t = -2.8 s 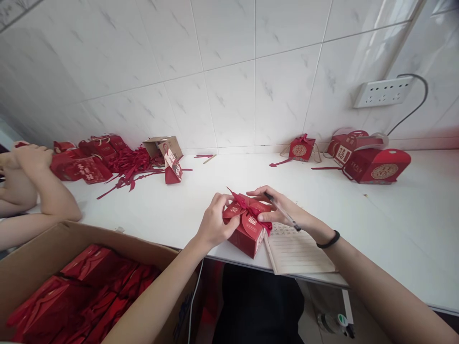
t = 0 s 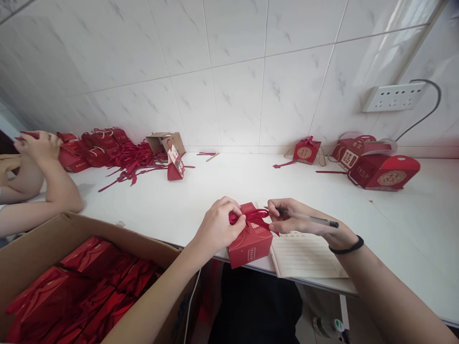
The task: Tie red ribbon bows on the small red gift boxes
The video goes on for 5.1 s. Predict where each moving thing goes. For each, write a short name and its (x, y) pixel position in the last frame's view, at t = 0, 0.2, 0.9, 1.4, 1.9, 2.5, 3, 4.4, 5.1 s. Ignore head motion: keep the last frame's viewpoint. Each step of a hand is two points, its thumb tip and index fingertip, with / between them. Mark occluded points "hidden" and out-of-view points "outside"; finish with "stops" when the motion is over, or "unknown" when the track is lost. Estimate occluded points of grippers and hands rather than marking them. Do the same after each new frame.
small red gift box with ribbon bow: (250, 237) (250, 237) (241, 240) (241, 244) (243, 242) (251, 240) (251, 241) (245, 240) (244, 240)
clear pen with black grip: (304, 217) (316, 218) (268, 257) (257, 273) (265, 298) (317, 275) (333, 262) (262, 235) (266, 239)
left hand: (242, 215)/(241, 220) (242, 215)/(240, 221) (222, 203)/(239, 208) (246, 221)/(245, 222) (246, 223)/(245, 227) (248, 222)/(244, 224) (243, 219)/(242, 223) (231, 213)/(228, 221) (228, 218)/(221, 226)
right hand: (271, 228)/(280, 218) (281, 233)/(290, 219) (244, 230)/(248, 225) (249, 242)/(251, 260) (247, 257)/(258, 283) (279, 235)/(292, 236) (284, 226)/(297, 231) (257, 218)/(258, 212) (261, 217)/(265, 218)

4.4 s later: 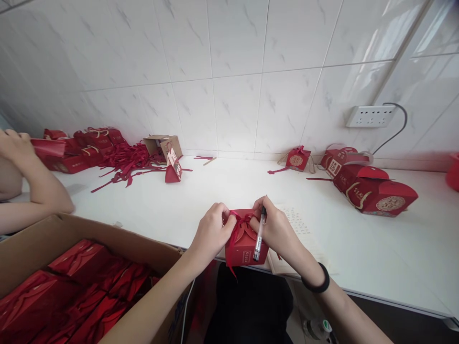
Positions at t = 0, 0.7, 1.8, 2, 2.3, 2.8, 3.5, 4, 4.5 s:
clear pen with black grip: (260, 235) (263, 238) (279, 228) (287, 232) (289, 224) (287, 281) (354, 290) (273, 222) (278, 225)
left hand: (231, 215)/(228, 222) (228, 219)/(221, 227) (230, 211)/(218, 225) (229, 213)/(218, 227) (233, 206)/(231, 210) (244, 216)/(240, 221) (246, 219)/(241, 222) (225, 202)/(219, 214) (227, 214)/(217, 229)
right hand: (255, 219)/(256, 214) (259, 218)/(262, 219) (255, 208)/(264, 211) (259, 208)/(271, 214) (268, 208)/(271, 222) (262, 238)/(274, 247) (283, 231)/(296, 251) (250, 211)/(260, 212) (255, 212)/(267, 215)

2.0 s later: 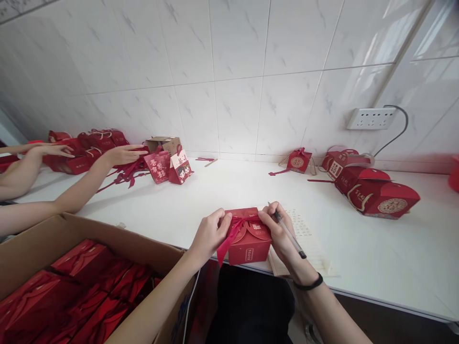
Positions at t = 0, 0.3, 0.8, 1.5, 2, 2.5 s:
clear pen with black grip: (288, 233) (291, 226) (288, 282) (355, 291) (274, 223) (280, 226)
left hand: (231, 214)/(219, 228) (234, 207)/(232, 211) (245, 217)/(241, 222) (248, 220)/(242, 223) (227, 203)/(220, 215) (228, 215)/(219, 230)
right hand: (260, 209)/(272, 215) (269, 209)/(272, 223) (263, 239)/(275, 248) (284, 232)/(297, 252) (251, 212)/(261, 213) (257, 213)/(269, 217)

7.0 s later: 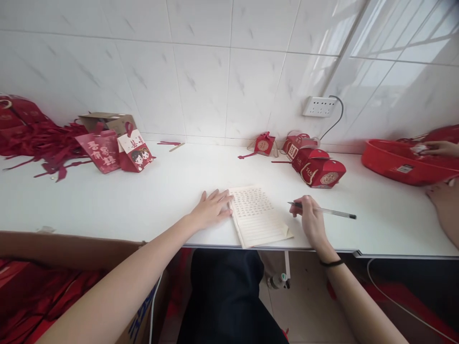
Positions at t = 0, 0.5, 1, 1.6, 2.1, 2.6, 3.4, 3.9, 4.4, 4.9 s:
clear pen with black grip: (324, 210) (295, 206) (293, 206) (293, 205) (305, 224) (294, 224) (265, 198) (232, 195) (226, 197) (226, 199)
red and white gift box with cartoon couple: (135, 152) (135, 152) (135, 152) (135, 152) (135, 152) (132, 152) (206, 204) (210, 211) (211, 213) (213, 215)
right hand: (302, 195)/(296, 205) (270, 201)/(279, 213) (272, 205)/(278, 214) (273, 206)/(280, 215) (276, 202)/(278, 213) (268, 207)/(272, 219) (243, 181)/(244, 186) (211, 182)/(221, 184) (212, 192)/(224, 190) (215, 190)/(225, 193)

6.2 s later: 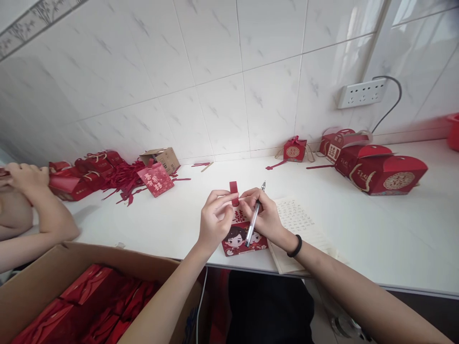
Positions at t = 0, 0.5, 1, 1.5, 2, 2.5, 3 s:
clear pen with black grip: (255, 215) (255, 214) (257, 215) (260, 214) (255, 211) (264, 206) (275, 196)
red and white gift box with cartoon couple: (242, 230) (242, 230) (242, 229) (242, 227) (240, 226) (239, 222) (201, 207)
left hand: (230, 204)/(240, 195) (232, 203)/(239, 194) (231, 203)/(239, 194) (228, 210)/(228, 194) (230, 226)/(230, 210) (229, 223)/(228, 210) (188, 212)/(185, 205)
right hand: (242, 202)/(252, 207) (241, 202)/(254, 205) (238, 202)/(253, 203) (245, 199)/(253, 202) (238, 201)/(253, 200) (253, 189)/(260, 194) (261, 182)/(258, 190)

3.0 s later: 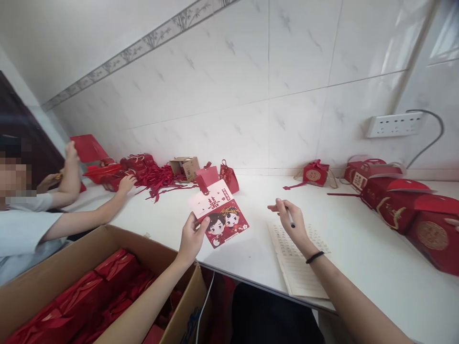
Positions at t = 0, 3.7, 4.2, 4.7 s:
clear pen with black grip: (290, 216) hidden (276, 237) (358, 247)
left hand: (208, 217)/(206, 210) outside unknown

